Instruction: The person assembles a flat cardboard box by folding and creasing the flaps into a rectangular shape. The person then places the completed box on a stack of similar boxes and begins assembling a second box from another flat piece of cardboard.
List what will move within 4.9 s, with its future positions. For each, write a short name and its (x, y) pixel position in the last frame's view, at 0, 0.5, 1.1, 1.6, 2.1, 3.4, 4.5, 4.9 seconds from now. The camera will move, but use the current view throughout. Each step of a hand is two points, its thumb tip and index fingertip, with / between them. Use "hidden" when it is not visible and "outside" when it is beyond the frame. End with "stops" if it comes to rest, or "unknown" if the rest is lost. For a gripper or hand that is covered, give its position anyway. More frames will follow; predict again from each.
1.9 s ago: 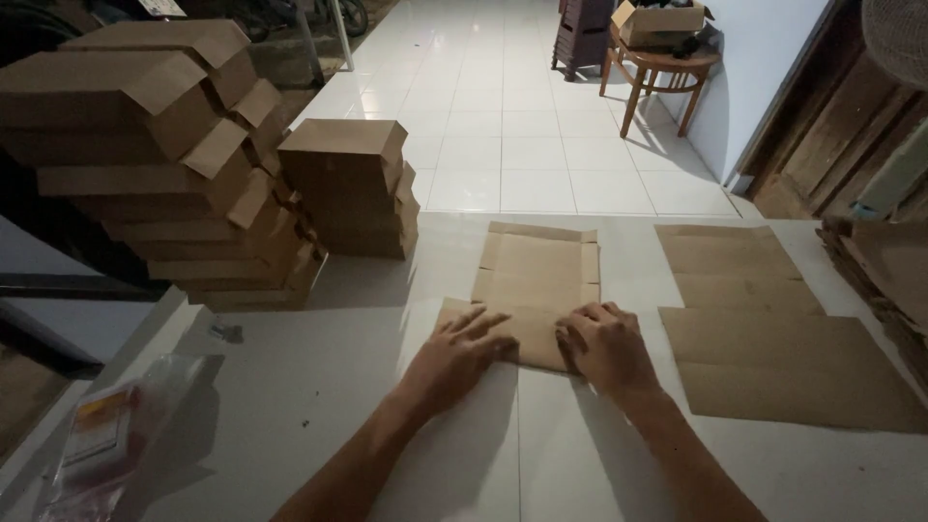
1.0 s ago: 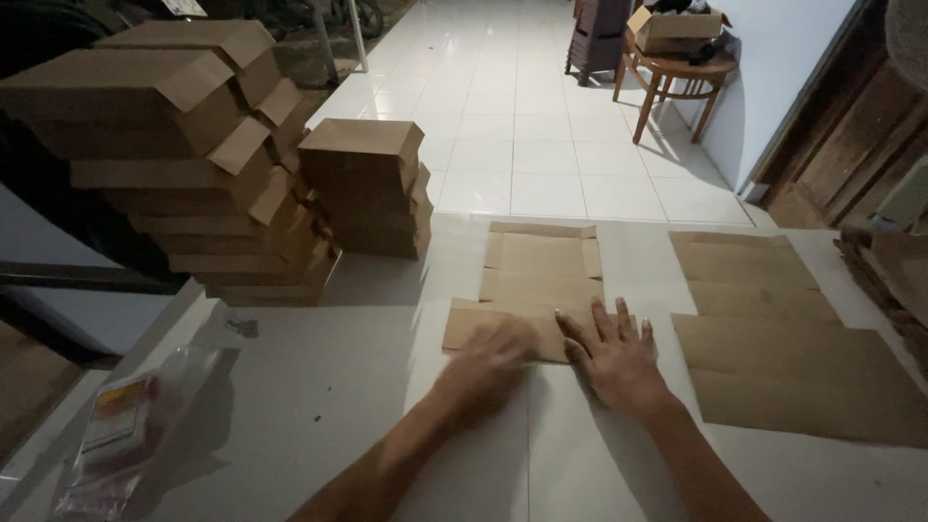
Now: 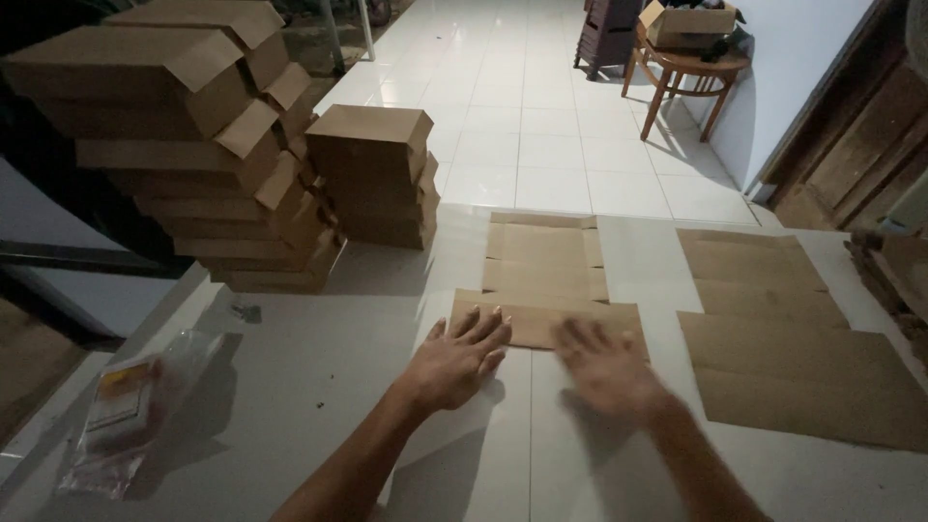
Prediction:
flat brown cardboard box blank: (545, 289) (544, 295) (558, 296) (551, 372) (544, 395) (527, 371) stops
left hand: (503, 352)/(510, 333) (516, 351)/(514, 307) (526, 365)/(526, 336) (556, 387)/(571, 376) (550, 395)/(565, 360) (543, 374)/(582, 352) (529, 379)/(562, 360) (540, 387)/(580, 358)
right hand: (565, 378)/(552, 342) (611, 352)/(614, 309) (613, 344)/(607, 312) (595, 372)/(571, 335) (624, 329)/(630, 290) (638, 353)/(625, 329) (565, 344)/(566, 322) (639, 338)/(642, 337)

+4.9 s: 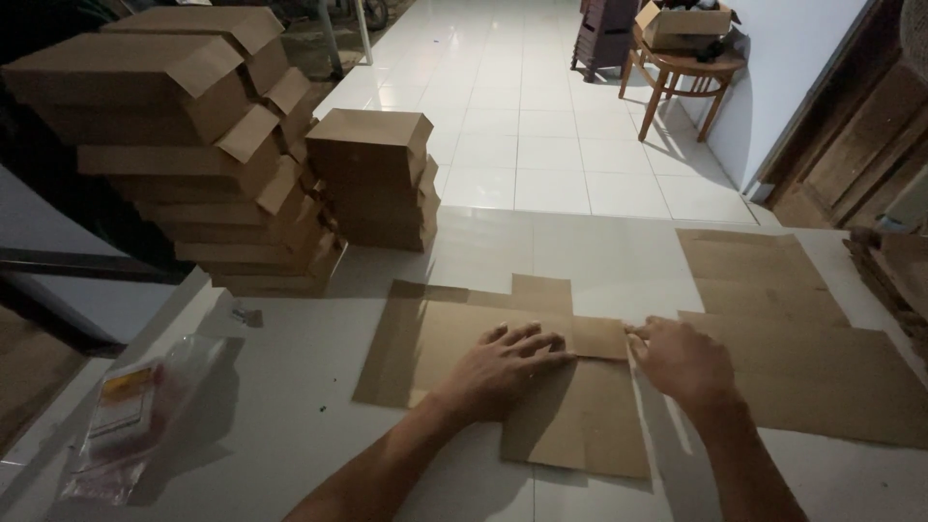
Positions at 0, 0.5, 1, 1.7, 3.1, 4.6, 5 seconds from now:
flat brown cardboard box blank: (519, 374) (517, 373) (533, 412) (533, 410) (537, 400) (534, 392) (539, 393)
left hand: (535, 387)/(575, 357) (527, 390)/(561, 358) (544, 436)/(585, 409) (543, 425)/(518, 323) (553, 398)/(531, 327) (531, 356)/(511, 316) (529, 360)/(526, 337)
right hand: (634, 337)/(637, 336) (587, 343)/(579, 320) (572, 352)/(572, 308) (576, 347)/(575, 311) (567, 356)/(560, 345) (556, 354)/(548, 327) (568, 356)/(560, 321)

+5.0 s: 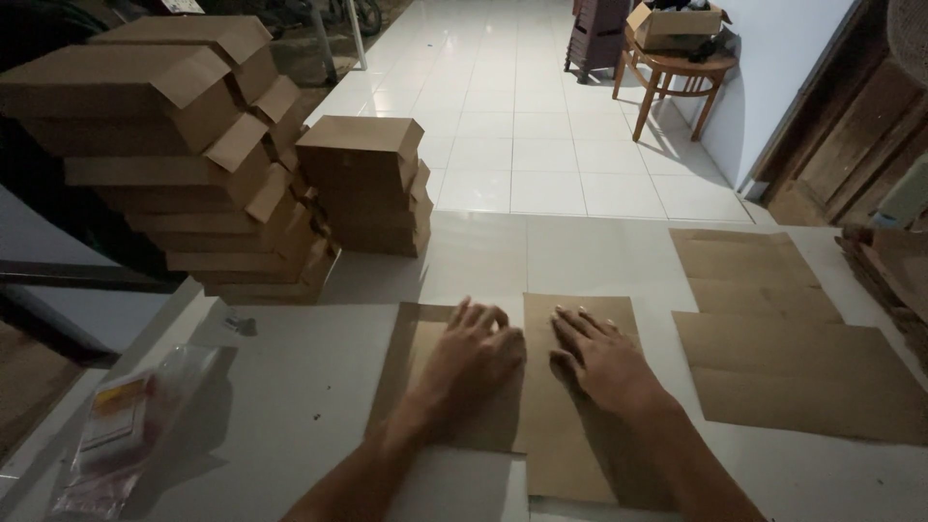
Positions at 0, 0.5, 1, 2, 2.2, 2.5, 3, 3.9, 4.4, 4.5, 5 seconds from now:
flat brown cardboard box blank: (532, 391) (535, 390) (541, 398) (540, 396) (540, 395) (541, 396) (545, 396) (558, 380) stops
left hand: (522, 359)/(519, 336) (496, 359)/(494, 335) (514, 372)/(508, 334) (520, 378)/(508, 334) (519, 381)/(505, 331) (522, 370)/(503, 334) (533, 367)/(486, 340) (508, 370)/(515, 325) (516, 360)/(470, 316) (517, 356)/(493, 314) (514, 359)/(458, 308)
right hand: (561, 355)/(553, 319) (581, 357)/(571, 319) (543, 358)/(532, 336) (528, 363)/(515, 339) (549, 346)/(543, 334) (525, 358)/(520, 349) (519, 362)/(521, 353) (541, 353)/(533, 314) stops

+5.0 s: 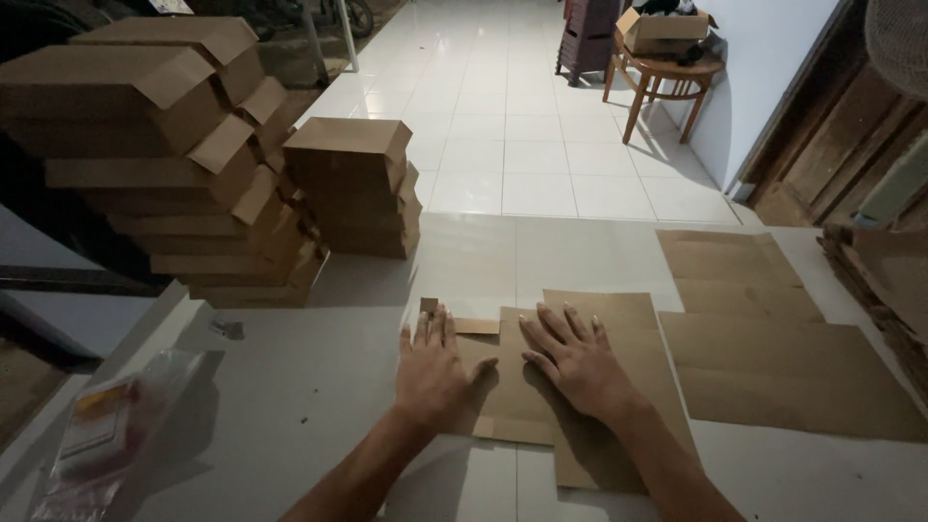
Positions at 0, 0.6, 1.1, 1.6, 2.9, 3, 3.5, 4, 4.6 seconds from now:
flat brown cardboard box blank: (548, 381) (549, 382) (548, 382) (547, 383) (547, 382) (546, 383) (546, 382) (545, 382) (511, 396)
left hand: (506, 363)/(451, 312) (497, 359)/(446, 316) (440, 322)/(433, 291) (437, 333)/(429, 334) (446, 353)/(436, 317) (442, 357)/(429, 320) (455, 351)/(421, 319) (462, 336)/(438, 312) (478, 355)/(475, 318)
right hand: (530, 356)/(522, 317) (530, 352)/(523, 322) (534, 357)/(520, 325) (508, 370)/(494, 335) (497, 360)/(488, 327) (499, 359)/(489, 326) (497, 359)/(490, 326) (495, 360)/(489, 328) (519, 357)/(513, 329)

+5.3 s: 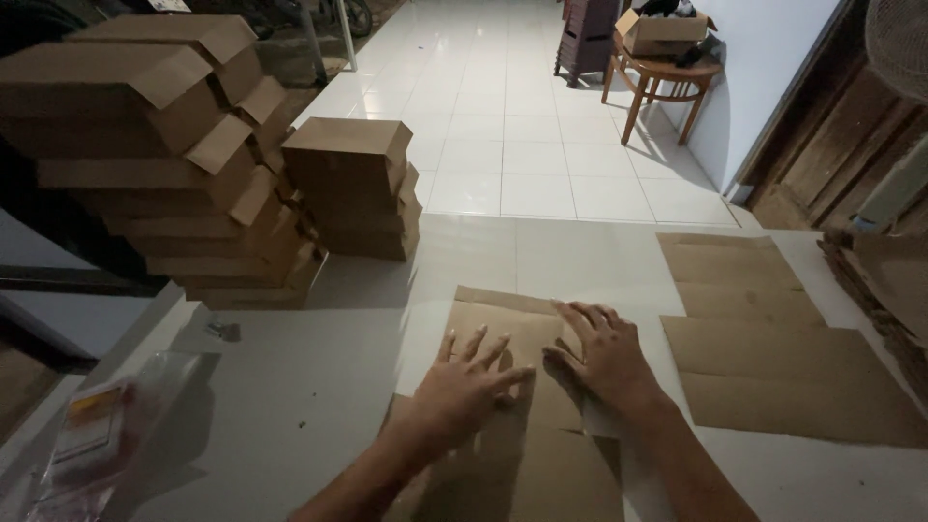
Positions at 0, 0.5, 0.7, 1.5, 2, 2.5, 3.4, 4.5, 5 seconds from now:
flat brown cardboard box blank: (510, 421) (464, 360) stops
left hand: (505, 411)/(534, 372) (511, 391)/(493, 392) (512, 386)/(512, 344) (516, 386)/(525, 358) (515, 380)/(530, 345) (515, 381)/(530, 344) (516, 382)/(528, 345) (512, 388)/(532, 352) (511, 394)/(531, 352)
right hand: (550, 350)/(557, 302) (577, 331)/(590, 323) (581, 337)/(595, 322) (566, 332)/(569, 303) (546, 379)/(565, 408) (538, 348)/(568, 316) (516, 379)/(524, 384) (587, 326)/(593, 291) (562, 354)/(585, 324)

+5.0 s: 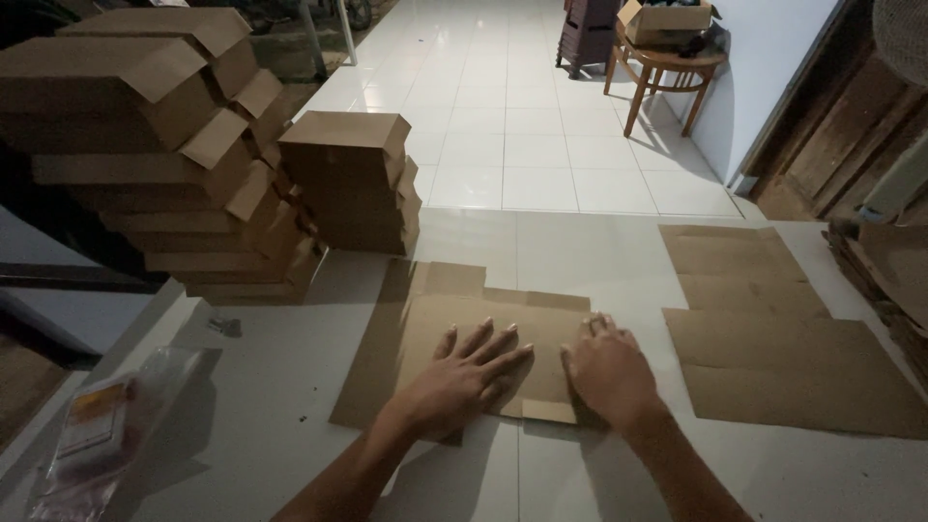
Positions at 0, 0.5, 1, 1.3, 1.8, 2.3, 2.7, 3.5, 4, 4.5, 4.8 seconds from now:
left hand: (510, 390)/(531, 347) (510, 385)/(530, 345) (513, 386)/(533, 346) (497, 418)/(532, 351) (522, 399)/(540, 354) (525, 389)/(537, 352) stops
right hand: (563, 349)/(586, 319) (561, 339)/(579, 325) (548, 342)/(553, 336) (553, 333)/(550, 311) (548, 326)/(550, 306) (542, 342)/(544, 314) (549, 341)/(552, 323) (543, 334)/(539, 307) (537, 346)/(534, 309) (539, 341)/(537, 309) (547, 348)/(569, 312)

